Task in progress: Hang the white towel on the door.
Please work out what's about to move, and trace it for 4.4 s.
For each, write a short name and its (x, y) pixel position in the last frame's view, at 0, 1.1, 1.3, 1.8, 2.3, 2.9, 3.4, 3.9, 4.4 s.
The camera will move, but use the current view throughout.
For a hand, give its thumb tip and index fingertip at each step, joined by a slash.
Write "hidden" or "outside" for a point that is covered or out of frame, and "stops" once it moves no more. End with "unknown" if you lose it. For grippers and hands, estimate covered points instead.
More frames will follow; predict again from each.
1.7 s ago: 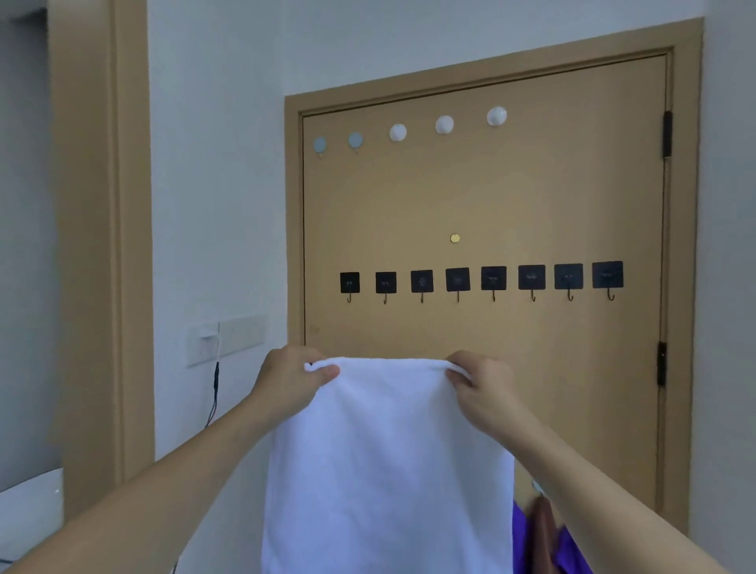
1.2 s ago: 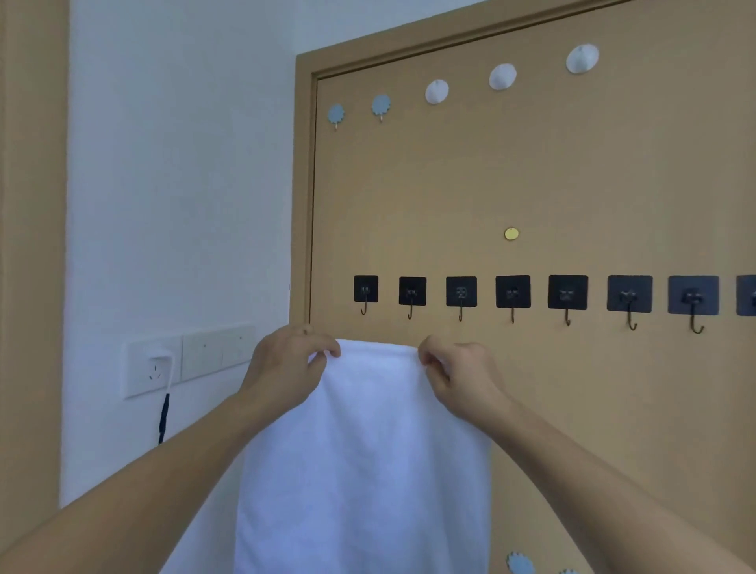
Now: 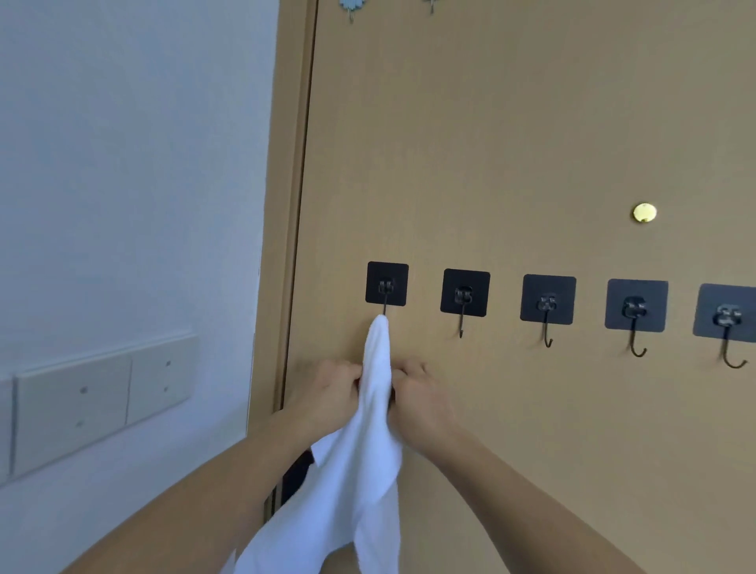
left hand: (352, 379)/(351, 396) outside unknown
right hand: (393, 395)/(386, 397) outside unknown

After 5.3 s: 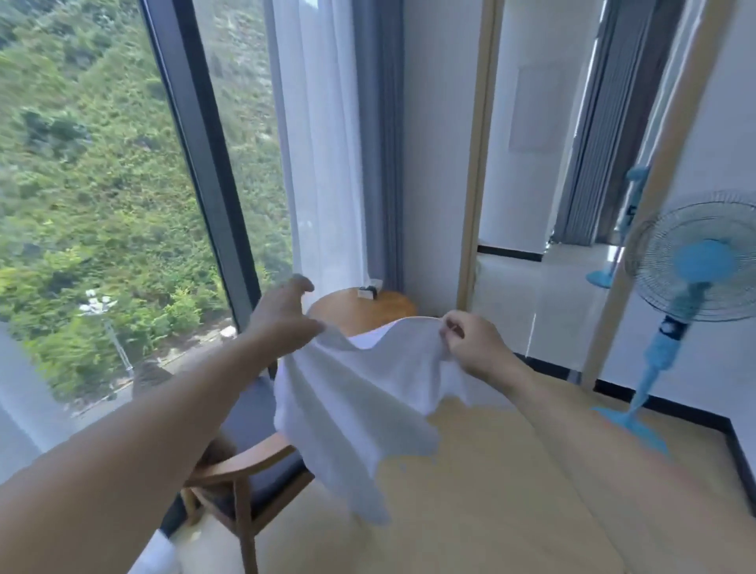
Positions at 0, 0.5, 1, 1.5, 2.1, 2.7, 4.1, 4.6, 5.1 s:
white towel: (360, 396) (539, 339) (526, 264) (493, 240) (421, 239) (354, 220) (396, 285) (369, 311) (368, 318)
left hand: (318, 323)/(313, 293) (510, 266)/(505, 273) (535, 229)/(533, 225) (496, 182)/(493, 185) (389, 178)/(389, 179) (310, 159)/(308, 165) (364, 286)/(366, 290) (333, 308)/(326, 315) (368, 341)/(366, 353)
right hand: (445, 328)/(446, 342) (536, 298)/(554, 288) (529, 218)/(531, 206) (498, 210)/(496, 212) (441, 191)/(445, 194) (371, 156)/(373, 157) (410, 260)/(410, 260) (365, 277)/(367, 278) (401, 311)/(405, 310)

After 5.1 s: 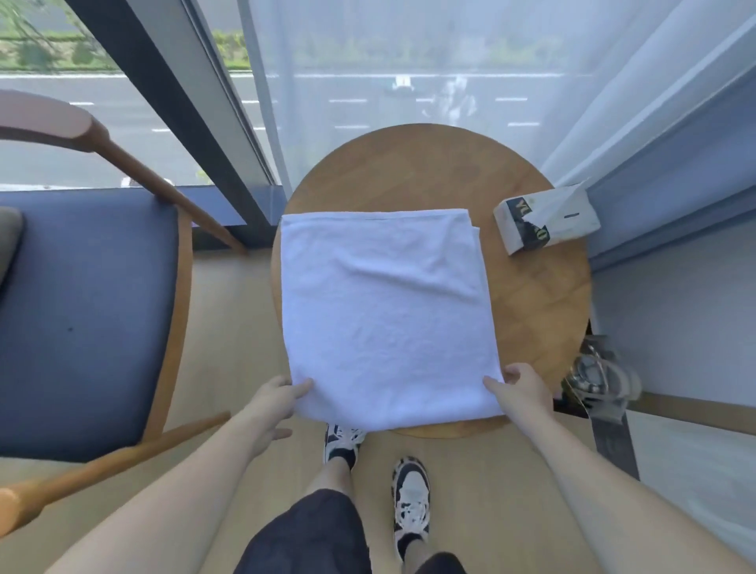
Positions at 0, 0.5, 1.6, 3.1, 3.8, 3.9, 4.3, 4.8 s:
white towel: (387, 317) (395, 357) hidden hidden hidden hidden hidden hidden
left hand: (311, 377)/(299, 380) (294, 448)/(294, 453) unknown
right hand: (485, 375)/(505, 368) (501, 404)/(496, 410) unknown

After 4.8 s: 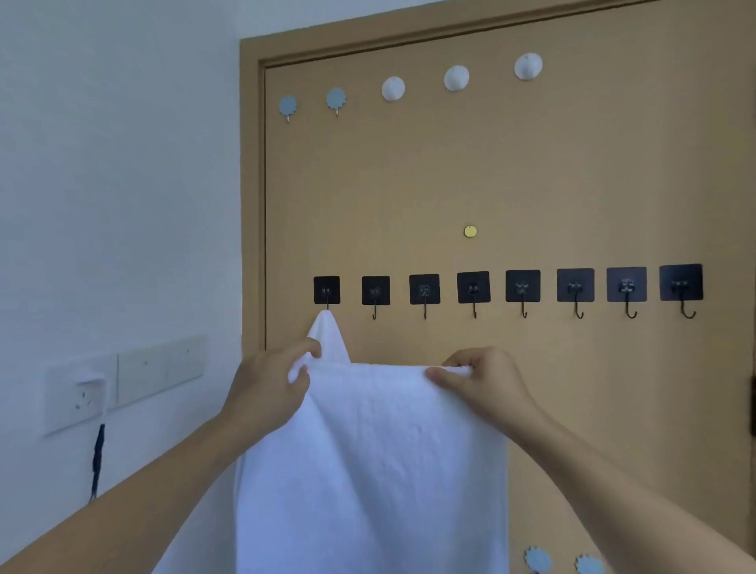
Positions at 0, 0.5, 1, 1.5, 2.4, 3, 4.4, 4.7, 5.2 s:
white towel: (378, 473) (365, 371) (361, 398) (374, 411) hidden hidden hidden hidden hidden
left hand: (299, 368)/(316, 363) (334, 302)/(352, 300) (356, 337)/(363, 344) (359, 379)/(358, 383) outside unknown
right hand: (432, 370)/(440, 385) (422, 301)/(410, 308) (386, 343)/(389, 351) (383, 393)/(389, 398) outside unknown

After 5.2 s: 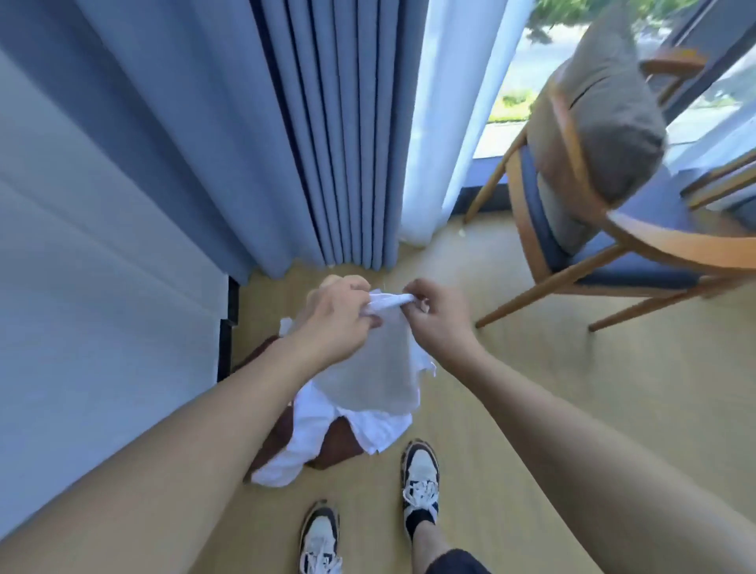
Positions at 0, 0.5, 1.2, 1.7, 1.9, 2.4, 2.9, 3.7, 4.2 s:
white towel: (372, 361) (687, 378) hidden hidden hidden outside outside outside outside
left hand: (380, 313)/(365, 309) outside unknown
right hand: (410, 305)/(405, 306) outside unknown

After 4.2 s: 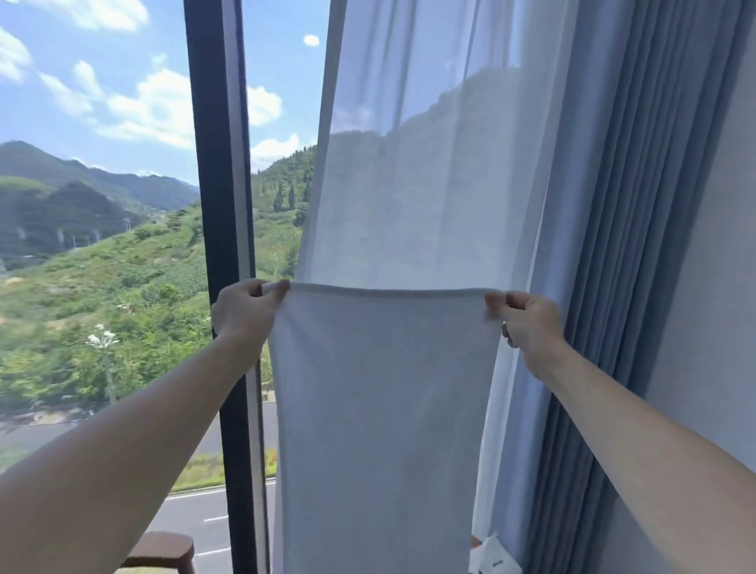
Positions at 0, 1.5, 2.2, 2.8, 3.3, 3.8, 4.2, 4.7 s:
white towel: (380, 432) outside outside outside outside outside outside hidden
left hand: (285, 276)/(283, 289) outside outside outside outside outside outside unknown
right hand: (486, 293)/(486, 305) outside outside outside outside outside outside unknown

